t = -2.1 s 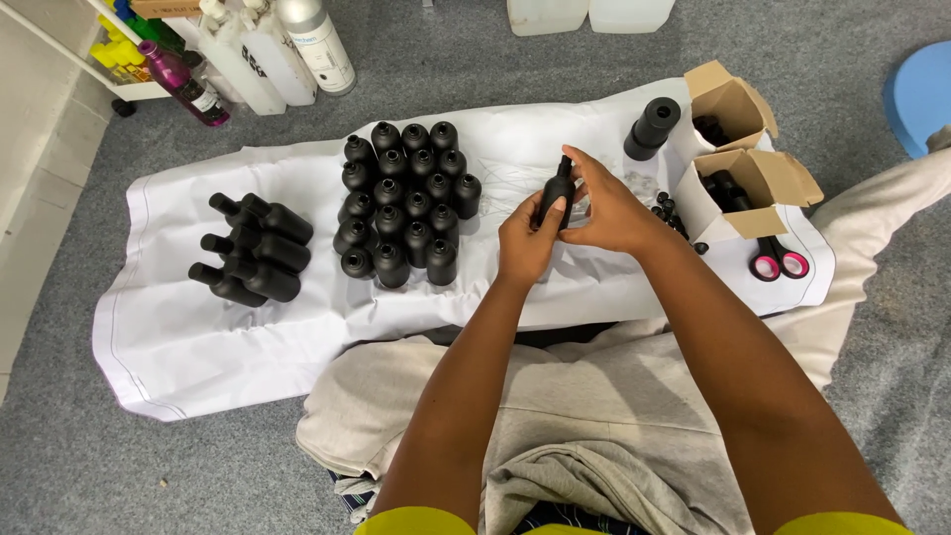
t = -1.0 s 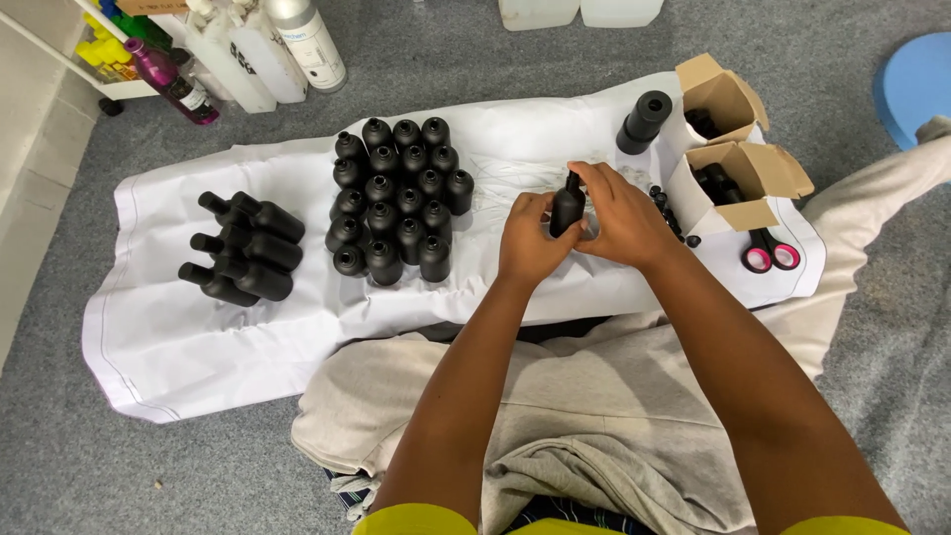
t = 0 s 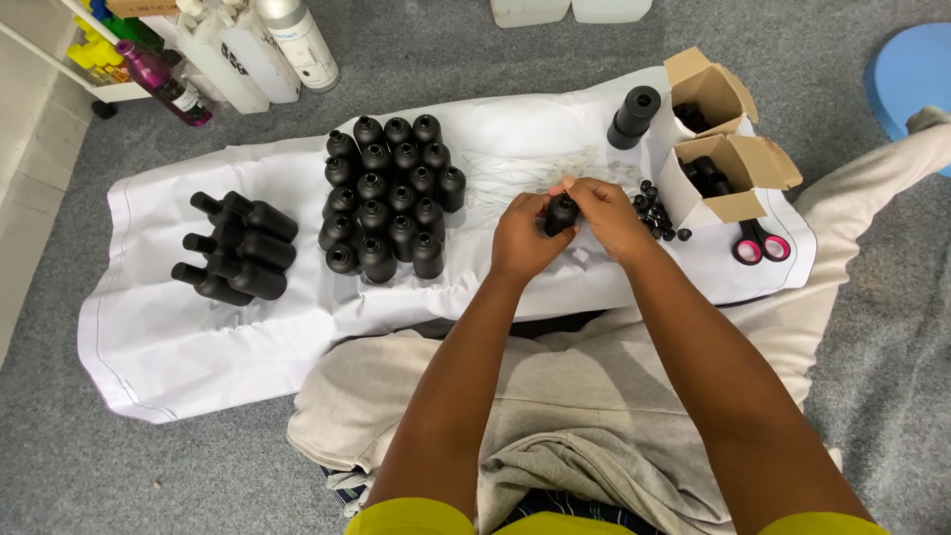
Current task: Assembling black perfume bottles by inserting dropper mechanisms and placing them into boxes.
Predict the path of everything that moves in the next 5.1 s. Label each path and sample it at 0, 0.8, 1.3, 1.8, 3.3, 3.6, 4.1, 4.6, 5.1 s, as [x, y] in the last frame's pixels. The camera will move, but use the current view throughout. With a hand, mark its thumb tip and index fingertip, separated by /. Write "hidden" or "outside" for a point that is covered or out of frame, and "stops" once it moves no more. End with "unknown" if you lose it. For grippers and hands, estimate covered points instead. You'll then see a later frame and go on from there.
small black spray nozzle: hidden hidden hidden hidden [569, 170] [565, 184] [566, 189] [564, 197] [564, 197]
right hand: [564, 178]/[553, 191] [562, 175]/[548, 190] [561, 177]/[550, 196] [560, 178]/[548, 203] [568, 182]/[566, 166] [562, 191]/[562, 176] [569, 181]/[565, 180] [562, 189]/[560, 187] [565, 190]/[562, 189]

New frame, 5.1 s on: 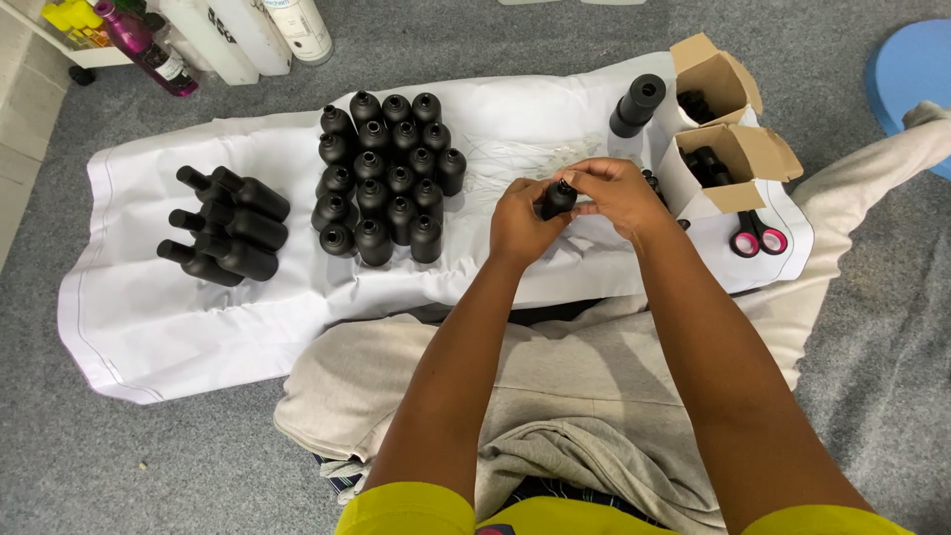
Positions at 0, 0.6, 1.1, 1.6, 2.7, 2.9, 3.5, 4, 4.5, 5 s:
black perfume bottle: [556, 199] [555, 200] [556, 200] [558, 199] [561, 181] [563, 177] [562, 187] [564, 193] stops
small black spray nozzle: [563, 183] [562, 184] [563, 184] [568, 178] [574, 141] [575, 137] [571, 149] [574, 159] [576, 158] [572, 169]
left hand: [567, 216]/[557, 187] [569, 216]/[557, 189] [565, 216]/[552, 185] [572, 219]/[553, 196] [576, 206]/[547, 178] [576, 203]/[545, 167] [572, 207]/[555, 172] [576, 219]/[558, 178] [577, 219]/[561, 175] [571, 224]/[557, 183]
right hand: [565, 175]/[561, 174] [565, 176]/[563, 176] [567, 175]/[562, 175] [571, 166]/[559, 170] [560, 181]/[575, 137] [561, 179]/[580, 129] [563, 192]/[574, 142] [651, 96]/[640, 89] [756, 95]/[752, 87] [721, 184]/[705, 166]

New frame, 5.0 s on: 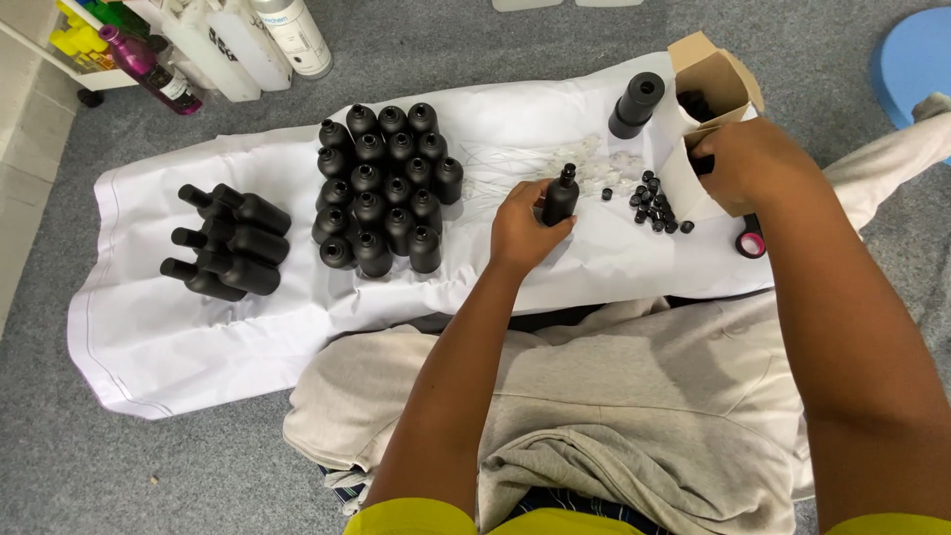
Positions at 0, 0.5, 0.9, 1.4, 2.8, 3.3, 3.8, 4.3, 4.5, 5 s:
black bottle cap: hidden hidden hidden [736, 128] hidden [583, 152] [571, 164] [572, 165] [571, 166] [580, 152]
left hand: [570, 224]/[555, 184] [570, 224]/[553, 185] [571, 225]/[555, 186] [572, 221]/[555, 184] [574, 222]/[556, 185] [571, 218]/[556, 186] [572, 218]/[556, 180] [571, 211]/[557, 169] [569, 210]/[558, 167] [566, 203]/[553, 163]
right hand: [718, 179]/[702, 161] [716, 180]/[699, 164] [712, 181]/[699, 167] [725, 142]/[723, 132] [659, 87]/[646, 100] [573, 151]/[582, 140] [573, 143]/[566, 148] [572, 144]/[549, 159] [573, 144]/[549, 157] [592, 160]/[569, 137]

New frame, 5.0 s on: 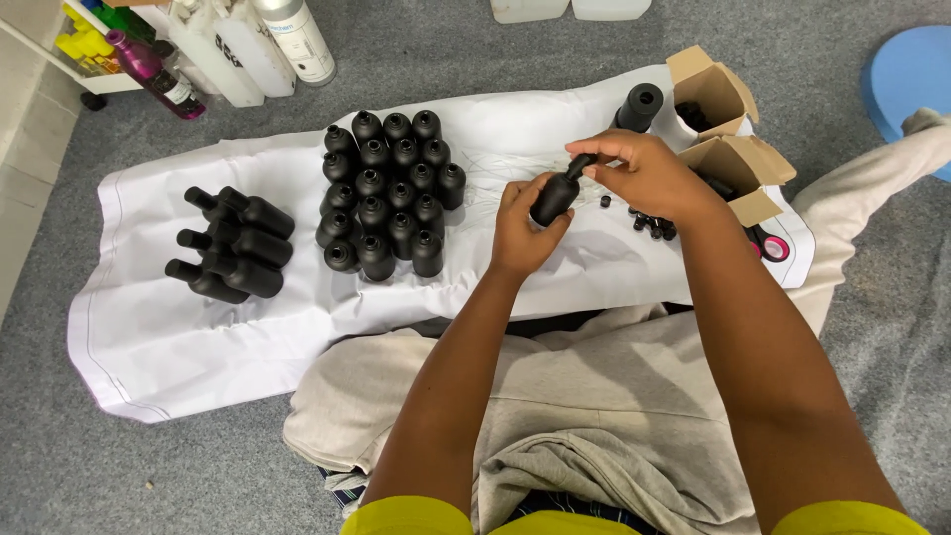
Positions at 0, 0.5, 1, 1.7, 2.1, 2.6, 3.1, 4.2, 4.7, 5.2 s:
black bottle cap: [582, 162] [589, 175] [579, 176] [571, 184] [570, 179] [573, 188] [572, 191] [573, 181] [585, 189] [583, 180]
left hand: [568, 212]/[555, 173] [563, 211]/[556, 172] [565, 211]/[551, 177] [569, 218]/[551, 207] [568, 214]/[551, 205] [575, 227]/[560, 217] [578, 228]/[561, 219] [552, 207]/[542, 184] [574, 220]/[557, 197] [510, 174]/[538, 169]
right hand: [594, 171]/[572, 148] [588, 169]/[585, 170] [579, 151]/[600, 190] [574, 191]/[564, 183] [553, 183]/[563, 192] [554, 182]/[584, 195] [542, 188]/[586, 197] [565, 166]/[582, 202] [570, 163]/[600, 195] [561, 162]/[591, 186]

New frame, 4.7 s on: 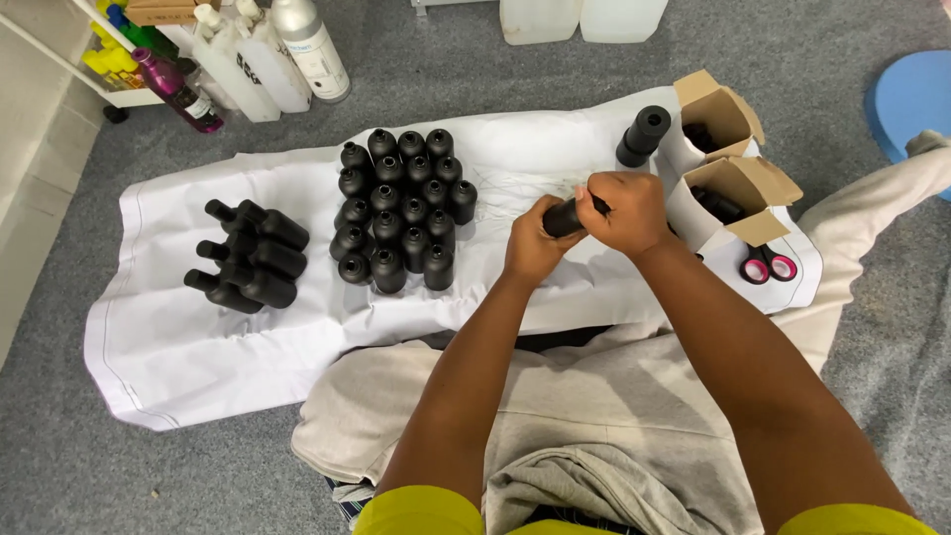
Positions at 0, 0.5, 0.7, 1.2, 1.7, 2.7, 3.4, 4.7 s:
black perfume bottle: [563, 218] [561, 205] [549, 225] [541, 206] stops
black bottle cap: [597, 205] [596, 197] [588, 195] [570, 191] [579, 200] stops
left hand: [585, 235]/[569, 212] [522, 189]/[550, 185] [526, 189]/[556, 209] [516, 184]/[534, 198] [518, 185]/[543, 204] [526, 190]/[545, 211] [520, 188]/[540, 202] [520, 185]/[539, 199]
right hand: [583, 180]/[612, 211] [575, 179]/[604, 203] [547, 217]/[577, 217] [561, 172]/[575, 207] [566, 177]/[587, 207] [578, 171]/[587, 209] [575, 177]/[584, 216] [571, 175]/[584, 210]

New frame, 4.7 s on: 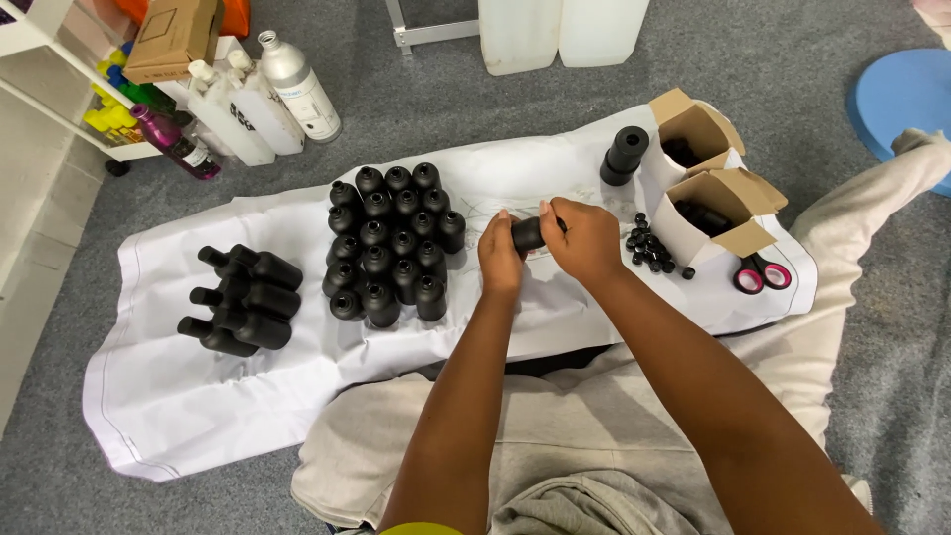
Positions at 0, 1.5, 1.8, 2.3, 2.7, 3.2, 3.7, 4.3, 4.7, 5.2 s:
black perfume bottle: [529, 233] [540, 240] [537, 242] [541, 234] [557, 233] [559, 236] [449, 228] [269, 278] [67, 301] [151, 331]
black bottle cap: [560, 224] [567, 240] [568, 242] [568, 230] [586, 216] [579, 208] [451, 195] [247, 245] [9, 286] [107, 321]
left hand: [502, 214]/[522, 226] [514, 219]/[529, 231] [512, 221]/[528, 237] [519, 213]/[531, 234] [568, 228]/[552, 233] [576, 241]/[550, 223] [469, 246]/[450, 194] [287, 289]/[246, 227] [88, 301]/outside [161, 333]/[95, 306]
right hand: [548, 203]/[564, 235] [569, 221]/[576, 259] [565, 248]/[577, 243] [566, 218]/[571, 246] [582, 201]/[591, 232] [564, 218]/[581, 213] [475, 223]/[466, 194] [313, 284]/[280, 260] [295, 322]/[255, 292] [275, 337]/[230, 319]

